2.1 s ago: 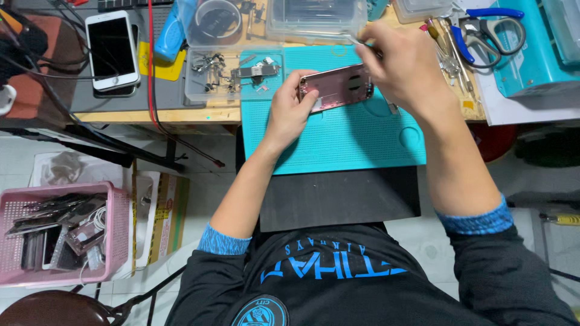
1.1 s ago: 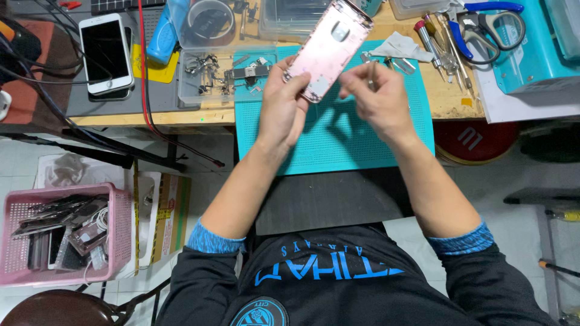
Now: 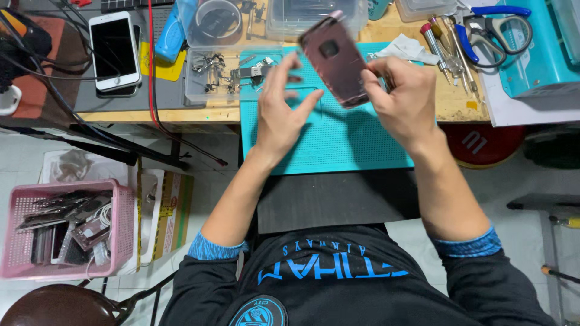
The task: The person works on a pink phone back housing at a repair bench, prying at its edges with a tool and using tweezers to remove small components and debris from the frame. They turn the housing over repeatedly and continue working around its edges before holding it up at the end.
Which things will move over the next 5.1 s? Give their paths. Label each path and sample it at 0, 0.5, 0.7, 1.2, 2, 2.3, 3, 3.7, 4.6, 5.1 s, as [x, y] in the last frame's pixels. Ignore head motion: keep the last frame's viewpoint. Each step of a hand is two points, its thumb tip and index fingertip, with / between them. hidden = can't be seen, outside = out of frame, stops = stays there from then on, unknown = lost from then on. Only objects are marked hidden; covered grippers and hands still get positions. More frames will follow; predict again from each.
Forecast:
pink phone back housing: [337, 62] [313, 75] [296, 65] [336, 84] [337, 85] [338, 84] [339, 85] [338, 86] [334, 86] [333, 85]
metal tweezers: [384, 81] [426, 38] hidden hidden hidden hidden hidden hidden hidden hidden
brass precision screwdriver: [400, 69] [400, 69] [400, 69] [407, 62] [429, 40] [394, 55] [378, 67] [357, 64] [350, 55] [348, 59]
left hand: [320, 94]/[297, 53] [293, 83]/[290, 76] [278, 75]/[272, 74] [320, 88]/[312, 87] [321, 91]/[321, 78] [319, 93]/[319, 77] [319, 91]/[320, 81] [319, 90]/[318, 81] [318, 90]/[317, 74] [315, 89]/[316, 71]
right hand: [366, 73]/[370, 74] [408, 34]/[407, 43] [408, 61]/[404, 49] [397, 64]/[405, 63] [413, 51]/[418, 52] [377, 73]/[394, 56] [377, 82]/[391, 60] [361, 81]/[374, 56] [345, 73]/[355, 42] [349, 76]/[349, 41]

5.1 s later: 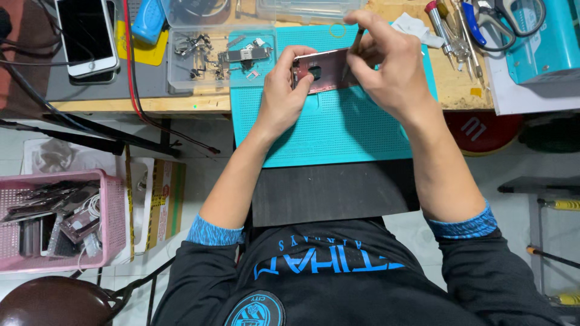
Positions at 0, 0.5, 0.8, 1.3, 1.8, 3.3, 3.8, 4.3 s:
brass precision screwdriver: [354, 48] [353, 47] [356, 46] [355, 45] [357, 46] [355, 51] [355, 50] [384, 23]
right hand: [349, 61]/[350, 22] [346, 56]/[346, 17] [348, 57]/[349, 19] [347, 61]/[348, 19] [347, 62]/[349, 21] [347, 66]/[353, 18] [344, 70]/[353, 14] [365, 45]/outside

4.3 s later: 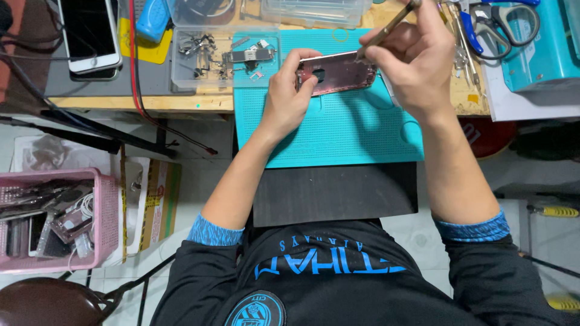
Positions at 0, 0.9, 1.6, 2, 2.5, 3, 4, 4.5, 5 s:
brass precision screwdriver: [390, 28] hidden [367, 59] [363, 59] [358, 57] [351, 51] [348, 48] stops
right hand: [370, 49]/[392, 1] outside [356, 70]/[376, 32] [351, 70]/[369, 31] [346, 69]/[360, 30] [338, 64]/[342, 30] [341, 62]/[340, 28] [338, 64]/[341, 25] [337, 63]/[340, 23]

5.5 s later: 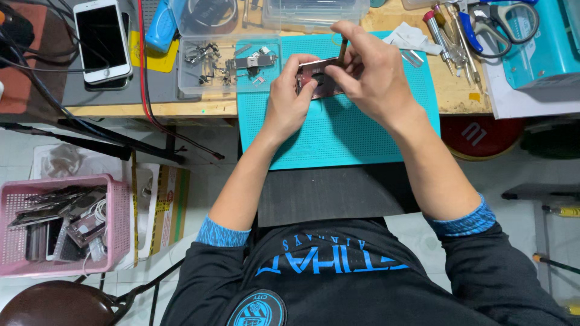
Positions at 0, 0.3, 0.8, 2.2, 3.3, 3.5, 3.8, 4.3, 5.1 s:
metal tweezers: hidden hidden hidden hidden [399, 73] [395, 64] [394, 60] [395, 52] [355, 86]
brass precision screwdriver: [343, 53] [345, 51] [342, 55] [238, 9] [415, 59] hidden hidden hidden [416, 75]
right hand: [332, 69]/[335, 29] [335, 70]/[338, 28] [337, 72]/[338, 21] [236, 21]/[243, 18] [414, 63]/[421, 56] [395, 59]/[402, 54] [396, 54]/[400, 49] [387, 58]/[386, 47] [355, 93]/[353, 83]

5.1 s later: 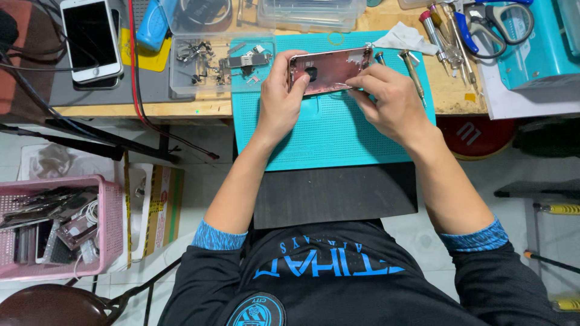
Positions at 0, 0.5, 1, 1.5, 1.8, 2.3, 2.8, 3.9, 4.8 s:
pink phone back housing: [330, 72] [330, 72] [331, 74] [316, 88] [329, 76] stops
metal tweezers: [352, 87] [349, 89] [348, 67] [244, 62] [311, 18] [397, 55] hidden [401, 75] hidden
brass precision screwdriver: [413, 75] [413, 75] [413, 75] [413, 75] hidden hidden hidden [412, 60] [382, 60]
left hand: [307, 76]/[306, 56] [306, 76]/[305, 56] [309, 77]/[306, 60] [305, 77]/[305, 74] [308, 77]/[306, 62] [309, 81]/[307, 70] [308, 79]/[304, 64] stops
right hand: [351, 93]/[349, 83] [351, 96]/[349, 87] [355, 70]/[355, 68] [254, 59]/[257, 52] [322, 31]/[317, 19] [398, 62]/[403, 53] [389, 75]/[393, 70] [412, 63]/[421, 60] [369, 72]/[380, 56]

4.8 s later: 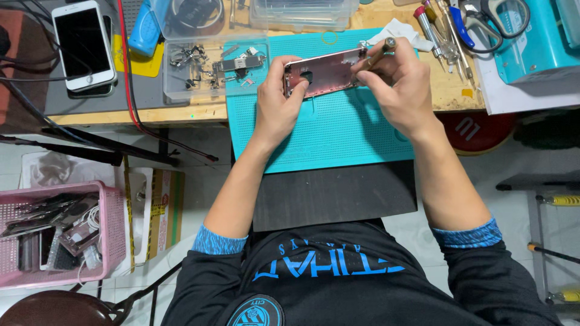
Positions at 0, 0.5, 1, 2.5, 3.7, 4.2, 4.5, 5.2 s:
brass precision screwdriver: [375, 59] [377, 57] [376, 57] [361, 50] [365, 45] [363, 48] stops
right hand: [364, 71]/[374, 55] [366, 68]/[388, 35] [366, 68]/[384, 29] [351, 61]/[357, 29] [357, 58]/[360, 21] [354, 60]/[359, 18] [351, 63]/[361, 17] [352, 68]/[365, 18]

